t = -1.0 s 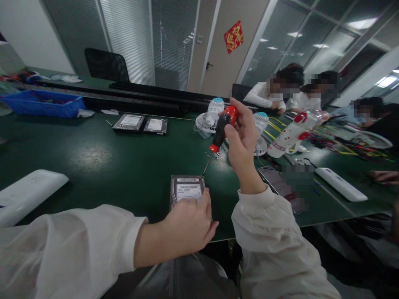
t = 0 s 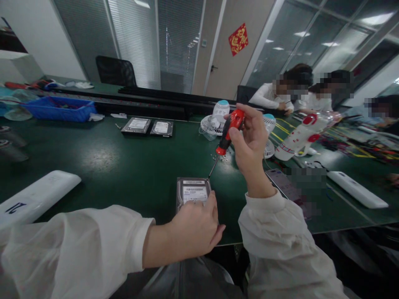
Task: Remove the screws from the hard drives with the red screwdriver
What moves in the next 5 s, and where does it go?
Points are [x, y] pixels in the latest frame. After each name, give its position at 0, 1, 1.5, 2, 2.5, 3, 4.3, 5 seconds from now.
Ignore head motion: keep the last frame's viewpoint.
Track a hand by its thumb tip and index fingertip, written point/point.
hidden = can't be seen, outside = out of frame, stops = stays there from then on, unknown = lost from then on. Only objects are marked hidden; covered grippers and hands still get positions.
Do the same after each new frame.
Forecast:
left hand: [224, 226]/[214, 201] [225, 227]/[213, 202] [226, 227]/[215, 200] [226, 228]/[214, 201] [229, 229]/[214, 203] [229, 233]/[215, 206] [229, 239]/[217, 205] [226, 236]/[216, 204]
right hand: [227, 131]/[236, 106] [226, 132]/[237, 109] [224, 131]/[236, 107] [222, 130]/[235, 105] [223, 129]/[237, 104] [223, 129]/[234, 105] [224, 128]/[237, 105] [219, 131]/[239, 109]

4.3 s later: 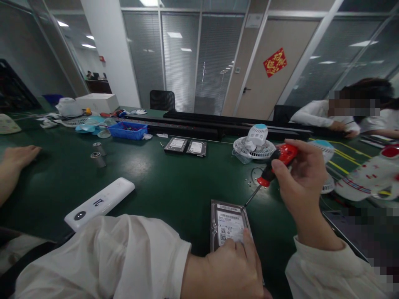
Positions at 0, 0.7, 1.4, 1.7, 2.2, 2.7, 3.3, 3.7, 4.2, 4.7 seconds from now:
red and black screwdriver: [270, 170] [270, 173] [276, 170] [269, 192] [253, 219] [260, 231] stops
small silver screw: hidden hidden hidden hidden hidden hidden hidden hidden [242, 216] [239, 224]
left hand: [274, 294]/[255, 243] [270, 289]/[254, 241] [269, 285]/[254, 239] [262, 266]/[249, 231] [256, 259]/[245, 229] [255, 256]/[241, 226] [255, 256]/[241, 225] [255, 258]/[242, 226] [247, 257]/[242, 234] [251, 263]/[243, 240]
right hand: [269, 161]/[284, 140] [262, 162]/[287, 144] [270, 168]/[304, 156] [269, 197]/[280, 186] [255, 231]/[249, 225] [251, 182]/[250, 179] [254, 182]/[252, 187] unknown

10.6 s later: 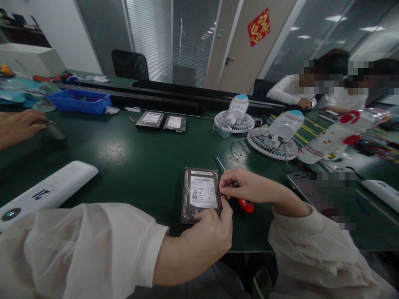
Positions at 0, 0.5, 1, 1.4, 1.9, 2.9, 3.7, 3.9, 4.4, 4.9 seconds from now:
red and black screwdriver: [239, 199] [239, 199] [239, 192] [303, 150] [276, 146] [256, 151] [250, 145] stops
right hand: [218, 191]/[222, 196] [246, 179]/[229, 180] [251, 199]/[231, 195] [281, 151]/[295, 132] [279, 130]/[304, 105] [250, 142]/[269, 117] [241, 142]/[268, 105] [246, 138]/[264, 103] [253, 135]/[267, 96] [250, 138]/[266, 102]

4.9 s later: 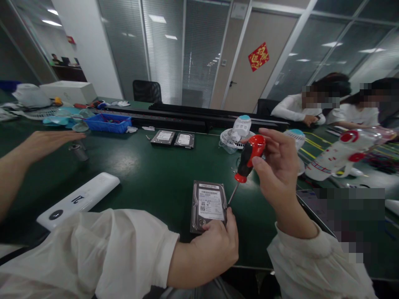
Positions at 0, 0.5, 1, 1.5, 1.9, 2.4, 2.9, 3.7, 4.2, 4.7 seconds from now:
red and black screwdriver: [246, 164] [247, 164] [247, 165] [243, 169] [254, 167] [266, 167] [260, 206] [244, 215] stops
left hand: [232, 239]/[233, 221] [233, 238]/[232, 221] [234, 238]/[232, 221] [232, 238]/[231, 222] [233, 239]/[230, 222] [237, 235]/[230, 221] [227, 204]/[227, 205] [235, 208]/[230, 206] [250, 217]/[240, 216] [243, 256]/[241, 248]
right hand: [248, 158]/[258, 132] [245, 160]/[260, 134] [247, 159]/[259, 135] [239, 162]/[253, 138] [254, 156]/[267, 136] [266, 155]/[287, 136] [261, 215]/[259, 220] [252, 225]/[240, 216] [246, 218]/[243, 216] [248, 171]/[249, 169]

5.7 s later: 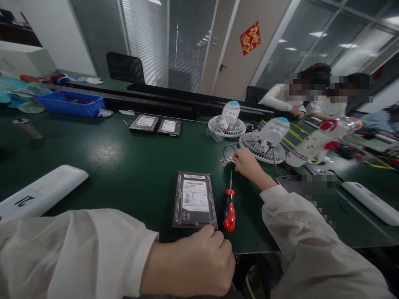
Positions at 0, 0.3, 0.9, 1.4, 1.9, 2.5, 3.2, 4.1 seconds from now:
small silver screw: hidden [235, 160] [217, 194] [211, 196] stops
left hand: [226, 265]/[221, 258] [228, 278]/[222, 270] [229, 278]/[222, 272] [228, 277]/[221, 272] [227, 276]/[221, 269] stops
right hand: [227, 157]/[230, 151] [235, 157]/[237, 160] [217, 195]/[216, 194] [212, 198]/[210, 199] [211, 197]/[211, 200] [208, 195]/[211, 200] [204, 197]/[214, 198] [208, 195]/[213, 198]

